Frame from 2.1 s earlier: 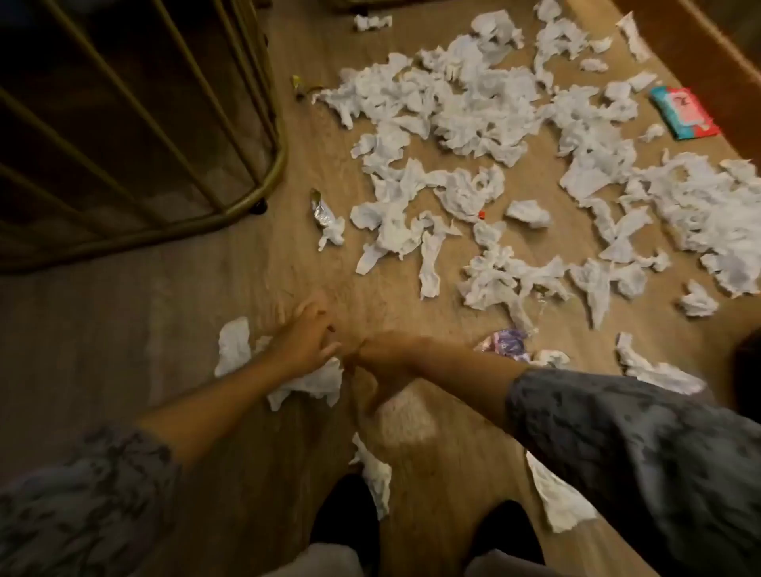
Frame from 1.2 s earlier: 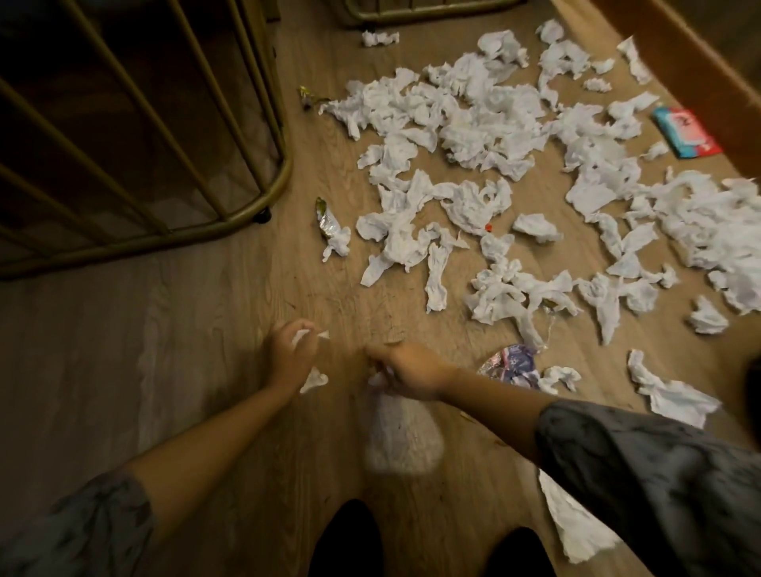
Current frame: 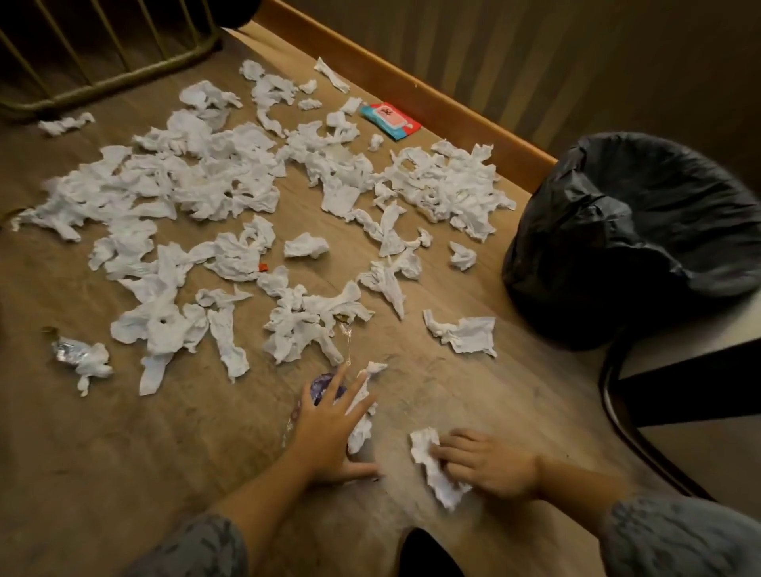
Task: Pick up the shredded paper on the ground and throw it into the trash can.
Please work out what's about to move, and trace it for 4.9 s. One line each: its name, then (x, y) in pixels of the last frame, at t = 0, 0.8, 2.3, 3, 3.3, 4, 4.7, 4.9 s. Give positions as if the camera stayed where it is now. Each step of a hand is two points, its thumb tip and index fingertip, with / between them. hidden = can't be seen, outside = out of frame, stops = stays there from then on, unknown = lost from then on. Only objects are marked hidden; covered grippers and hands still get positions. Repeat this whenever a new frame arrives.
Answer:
bunch of shredded paper with plastic wrapper: (357, 414) (352, 404) (316, 350) (311, 354) (311, 315) (522, 94) (714, 133) (670, 204)
bunch of white shredded paper: (438, 466) (440, 343) (403, 332) (395, 298) (396, 328) (609, 137) (729, 197) (690, 244)
left hand: (386, 470)/(372, 407) (358, 411)/(360, 382) (333, 360)/(317, 350) (316, 357)/(312, 351) (339, 296)/(320, 325) (542, 59)/(513, 119) (748, 150)/(688, 132) (692, 148)/(676, 134)
right hand: (453, 475)/(451, 470) (439, 355)/(441, 356) (395, 333)/(394, 322) (378, 306)/(387, 285) (390, 329)/(392, 321) (594, 105)/(581, 116) outside (750, 157)/outside

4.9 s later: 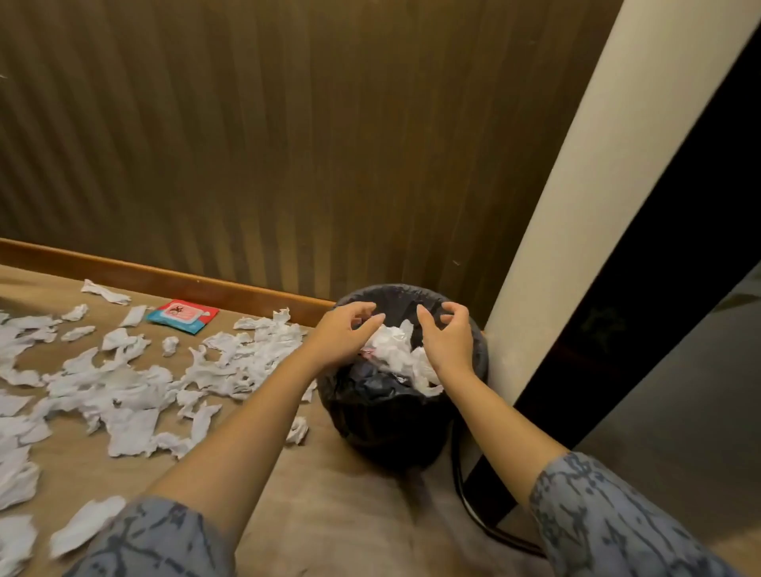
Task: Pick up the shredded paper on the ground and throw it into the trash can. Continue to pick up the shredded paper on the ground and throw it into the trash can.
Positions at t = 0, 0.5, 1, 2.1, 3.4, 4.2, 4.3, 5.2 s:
bunch of shredded paper with foil wrapper: outside outside outside outside outside outside outside (347, 279)
bunch of shredded paper with red wrapper: outside outside outside outside outside (17, 290) (58, 269) (396, 294)
left hand: (384, 315)/(377, 301) (200, 347)/(206, 336) outside outside outside outside outside (323, 233)/(347, 245)
right hand: (423, 304)/(441, 305) (197, 343)/(193, 342) outside outside outside outside outside/(19, 243) (370, 235)/(381, 271)

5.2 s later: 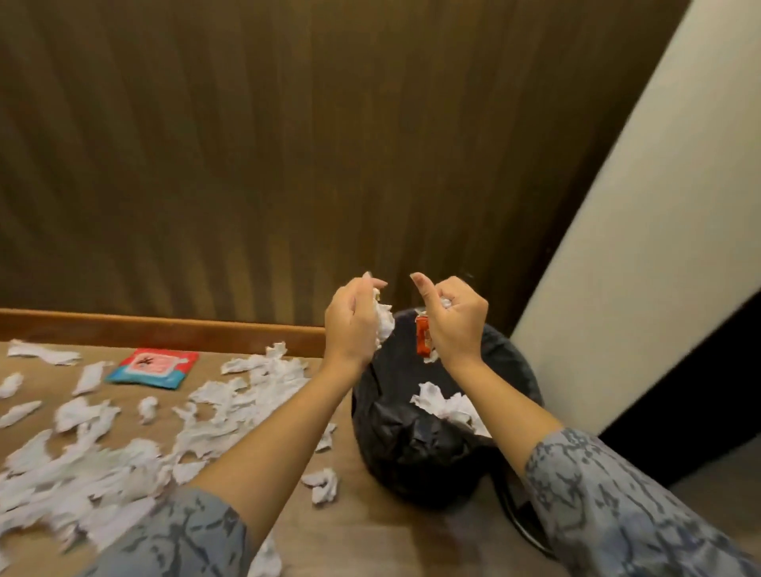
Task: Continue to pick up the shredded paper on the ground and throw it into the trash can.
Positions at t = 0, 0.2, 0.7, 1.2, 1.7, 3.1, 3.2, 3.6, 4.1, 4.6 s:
bunch of shredded paper with foil wrapper: (382, 319) (418, 324) (426, 357) (434, 389) hidden hidden hidden hidden hidden hidden
bunch of shredded paper with red wrapper: (430, 325) (470, 344) (463, 375) (456, 403) stops
bunch of white shredded paper: hidden hidden hidden outside outside (159, 567) outside outside (175, 524) (305, 334)
bunch of white shredded paper: hidden hidden (257, 558) (257, 558) (266, 536) (187, 513) (197, 526) (237, 526) (247, 478) (371, 334)
left hand: (367, 277)/(388, 284) (414, 309)/(416, 292) (324, 319)/(327, 315) (135, 574)/(106, 568) outside/(137, 555) (159, 562)/(142, 573) outside outside/(115, 565) (188, 483)/(186, 489) (317, 314)/(319, 328)
right hand: (422, 274)/(430, 310) (467, 298)/(471, 336) (368, 305)/(366, 317) (256, 476)/(277, 455) (264, 557)/(260, 548) (174, 523)/(160, 486) (187, 541)/(173, 511) (215, 543)/(226, 522) (216, 494)/(218, 480) (344, 324)/(356, 329)

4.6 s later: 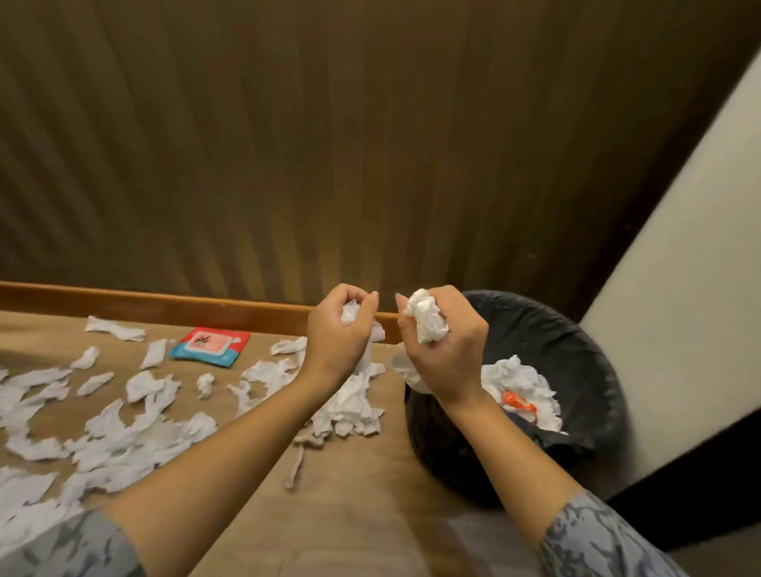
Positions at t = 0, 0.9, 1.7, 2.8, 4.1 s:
bunch of white shredded paper: (354, 315) (484, 367) stops
bunch of white shredded paper: (424, 316) (525, 389) stops
bunch of white shredded paper: (285, 405) (285, 405) (269, 407) (298, 419) (245, 472)
bunch of white shredded paper: (351, 408) (351, 408) (337, 406) (350, 452) (326, 473)
left hand: (373, 293)/(375, 307) (289, 336)/(293, 339) (307, 392)/(294, 381) (297, 424)/(283, 429) (235, 472)/(248, 453)
right hand: (403, 303)/(415, 308) (354, 322)/(353, 335) (319, 441)/(328, 437) (311, 483)/(333, 465) (326, 450)/(333, 471)

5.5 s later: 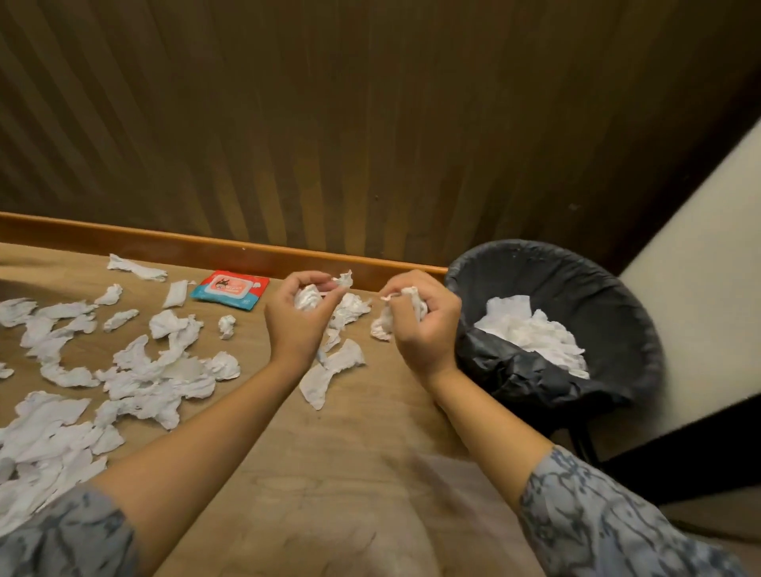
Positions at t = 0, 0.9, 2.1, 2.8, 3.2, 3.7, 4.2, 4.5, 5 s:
bunch of white shredded paper: (309, 297) (511, 320) hidden hidden hidden hidden hidden hidden hidden
bunch of white shredded paper: (407, 306) (547, 334) hidden hidden hidden hidden hidden hidden hidden
bunch of white shredded paper: (178, 375) (178, 375) (218, 378) (251, 370) (273, 373) (280, 394) (268, 330) (332, 264) (514, 259)
bunch of white shredded paper: (347, 307) (347, 307) (324, 384) (333, 301) (334, 305) (318, 361) (334, 311) (395, 234) (586, 273)
left hand: (342, 284)/(330, 276) (455, 263)/(459, 258) (253, 390)/(240, 383) (240, 359)/(244, 355) (283, 375)/(265, 363) (303, 405)/(280, 384) (302, 336)/(285, 318) (341, 241)/(347, 237) (545, 218)/(532, 231)
right hand: (397, 286)/(381, 297) (518, 246)/(517, 247) (306, 394)/(326, 373) (329, 291)/(336, 276) (304, 318)/(321, 301) (315, 368)/(311, 351) (332, 292)/(332, 314) (389, 206)/(390, 235) (587, 240)/(584, 261)

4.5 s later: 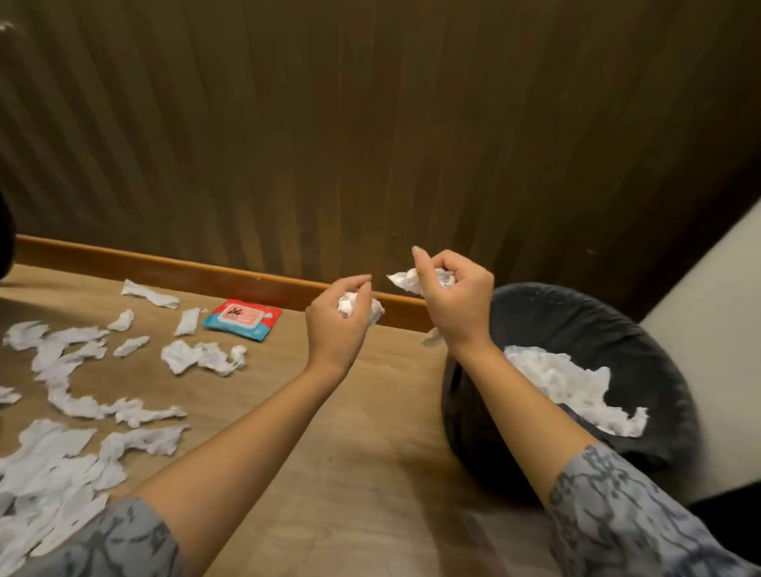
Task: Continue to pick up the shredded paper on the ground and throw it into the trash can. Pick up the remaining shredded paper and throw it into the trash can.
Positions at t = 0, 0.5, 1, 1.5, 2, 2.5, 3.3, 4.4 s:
bunch of white shredded paper: (359, 307) (548, 308) (596, 358) hidden hidden hidden hidden hidden
bunch of white shredded paper: (423, 280) (621, 326) (633, 381) hidden hidden hidden hidden hidden
bunch of white shredded paper: hidden hidden hidden outside outside outside (19, 571) (100, 572)
left hand: (367, 283)/(373, 278) (574, 269)/(559, 280) (446, 298)/(445, 289) (23, 535)/(29, 516) outside outside outside outside
right hand: (418, 252)/(417, 280) (616, 292)/(612, 313) (465, 300)/(469, 299) (40, 560)/(50, 525) outside outside outside outside

